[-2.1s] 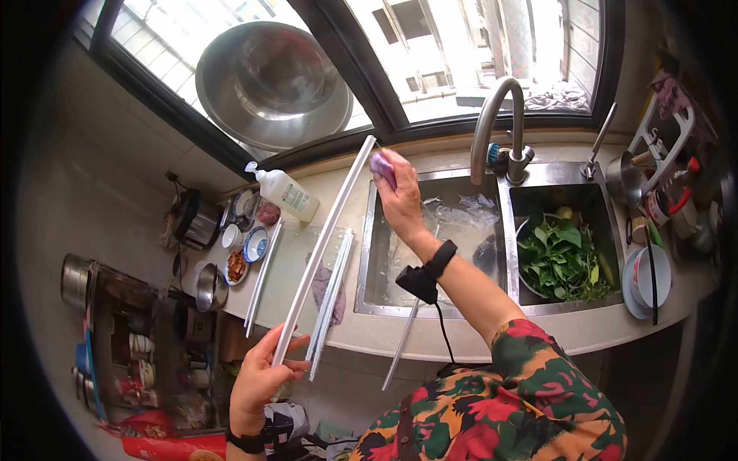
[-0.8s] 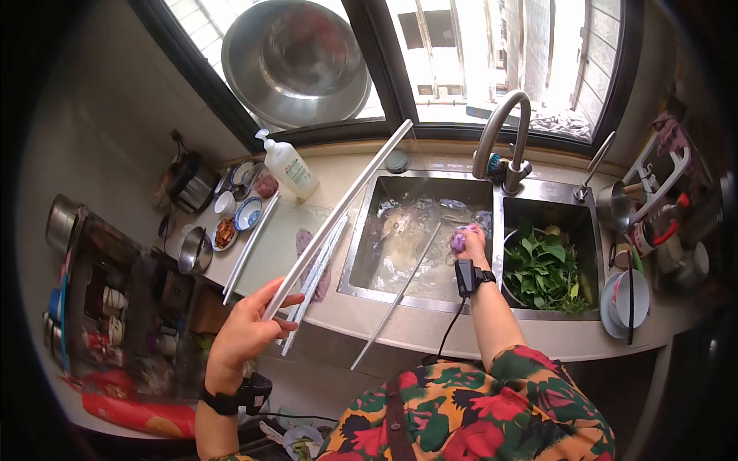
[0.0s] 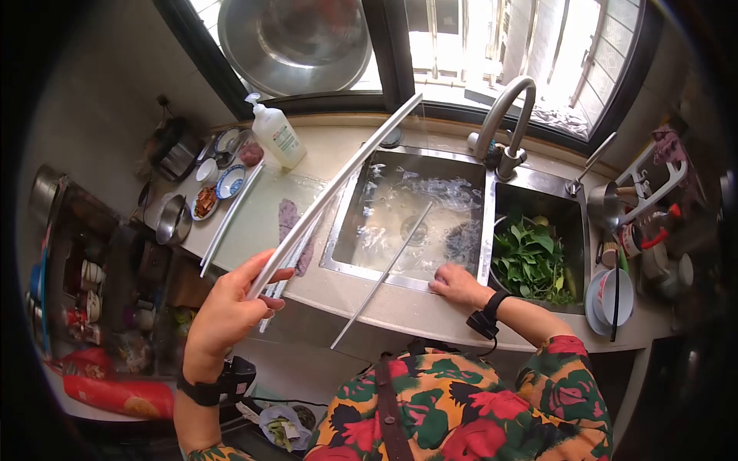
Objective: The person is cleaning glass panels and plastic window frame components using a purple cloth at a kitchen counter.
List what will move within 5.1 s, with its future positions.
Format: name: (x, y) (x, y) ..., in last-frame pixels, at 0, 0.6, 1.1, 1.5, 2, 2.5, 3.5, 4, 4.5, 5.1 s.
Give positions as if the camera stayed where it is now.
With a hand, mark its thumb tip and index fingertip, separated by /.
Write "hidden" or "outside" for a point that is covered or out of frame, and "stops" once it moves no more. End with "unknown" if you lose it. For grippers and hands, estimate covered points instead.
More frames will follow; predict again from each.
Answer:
purple cleaning cloth: (441, 278) (439, 272) (439, 267) (471, 234) (426, 283) (413, 177) (350, 235) (365, 242) (273, 244) (268, 253)
glass panel with white trim: (355, 233) (355, 233) (358, 237) (350, 230) (332, 238) (324, 266) (276, 267) stops
left hand: (262, 303)/(278, 243) (259, 301)/(281, 250) (261, 301)/(283, 253) (253, 298)/(270, 249) (249, 299)/(262, 245) (236, 357)/(243, 316) (225, 340)/(226, 333) (255, 338)/(257, 326) stops
right hand: (433, 280)/(439, 277) (437, 267)/(443, 273) (447, 248)/(451, 243) (479, 250)/(477, 232) (436, 269)/(426, 262) (408, 126)/(399, 156) (352, 225)/(345, 213) (350, 229)/(353, 212) (295, 229)/(283, 226) (286, 237)/(277, 234)

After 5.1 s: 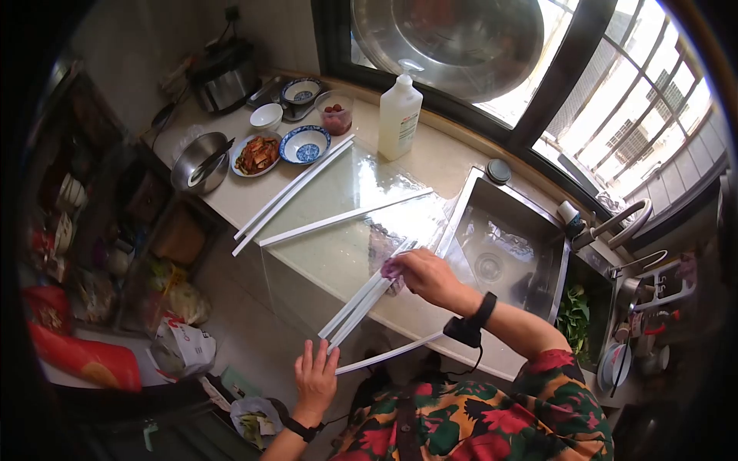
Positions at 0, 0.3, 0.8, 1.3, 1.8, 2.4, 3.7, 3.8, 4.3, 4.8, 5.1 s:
purple cleaning cloth: (392, 271) (545, 256) (396, 214) (394, 240) (482, 213) (468, 212) (390, 215) (375, 222) (368, 168) (461, 204) (422, 184)
glass panel with white trim: (369, 280) (387, 271) (396, 223) (382, 201) (378, 212) (381, 256) (315, 286) (302, 293) (302, 289) (323, 261) (342, 237)
left hand: (330, 364)/(336, 349) (299, 351)/(310, 336) (272, 292)/(275, 271) (244, 251)/(250, 230) (251, 260)/(254, 244) (283, 341)/(293, 323) (266, 369)/(271, 375) (255, 380)/(262, 386) (251, 375)/(259, 384) (268, 335)/(273, 344) (293, 316)/(294, 323)
right hand: (424, 259)/(414, 251) (543, 253)/(540, 242) (415, 200)/(412, 194) (410, 249)/(404, 231) (481, 218)/(480, 213) (477, 212)/(475, 210) (393, 227)/(394, 219) (379, 234)/(377, 221) (371, 183)/(372, 162) (466, 200)/(468, 193) (434, 189)/(434, 179)

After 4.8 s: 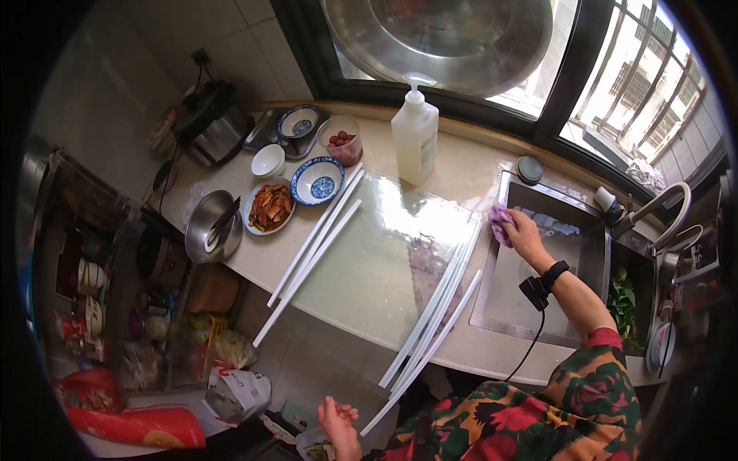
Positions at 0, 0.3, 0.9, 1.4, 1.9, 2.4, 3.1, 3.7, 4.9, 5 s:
purple cleaning cloth: (500, 222) (457, 208) (452, 210) (458, 247) (463, 263) (469, 266) (505, 262) (549, 235) (525, 259) (521, 263)
glass panel with white trim: (367, 309) (382, 287) (384, 286) (378, 315) (377, 331) (384, 321) (434, 326) (459, 298) (408, 313) (410, 314)
stacked pair of white-trimmed glass panels: (375, 267) (375, 267) (375, 267) (368, 300) (367, 317) (373, 304) (417, 306) (442, 271) (403, 302) (405, 302)
left hand: (325, 394)/(333, 401) (347, 372)/(350, 378) (341, 352)/(338, 341) (326, 392)/(319, 383) (303, 408)/(291, 387) (304, 408)/(282, 369) outside/(339, 429) (362, 442)/(329, 422) (312, 376)/(290, 342) (308, 383)/(280, 341)
right hand: (505, 218)/(506, 208) (471, 213)/(468, 200) (455, 212)/(460, 204) (454, 252)/(467, 243) (462, 271)/(470, 262) (467, 270)/(474, 267) (509, 239)/(496, 253) (563, 223)/(540, 221) (544, 235)/(518, 243) (537, 238)/(516, 249)

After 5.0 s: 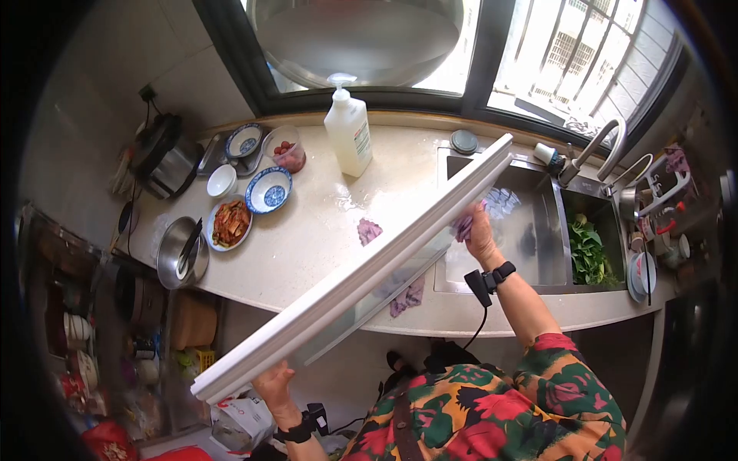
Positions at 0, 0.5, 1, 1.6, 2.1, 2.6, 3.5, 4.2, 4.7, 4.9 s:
purple cleaning cloth: (465, 225) (485, 197) (450, 240) (448, 242) (478, 263) (508, 230) (478, 278) (469, 263) (496, 200) (469, 218)
glass panel with white trim: (367, 288) (373, 282) (374, 273) (363, 291) (370, 297) (365, 294) (376, 299) (368, 303) (368, 301) (360, 287)
stacked pair of white-trimmed glass panels: (360, 279) (365, 272) (366, 263) (356, 280) (362, 287) (357, 285) (368, 290) (361, 294) (359, 291) (350, 278)
left hand: (289, 372)/(256, 340) (262, 374)/(248, 351) (263, 374)/(259, 355) (263, 373)/(252, 357) (269, 375)/(243, 343) (267, 374)/(249, 345) (270, 380)/(253, 354) (272, 382)/(252, 357) (270, 380)/(261, 356) (268, 370)/(261, 348)
right hand: (473, 198)/(457, 214) (491, 169)/(464, 183) (458, 212)/(446, 223) (462, 214)/(453, 229) (472, 245)/(471, 237) (498, 223)/(499, 237) (471, 271)/(476, 271) (468, 259)/(475, 266) (505, 181)/(497, 170) (475, 214)/(470, 207)

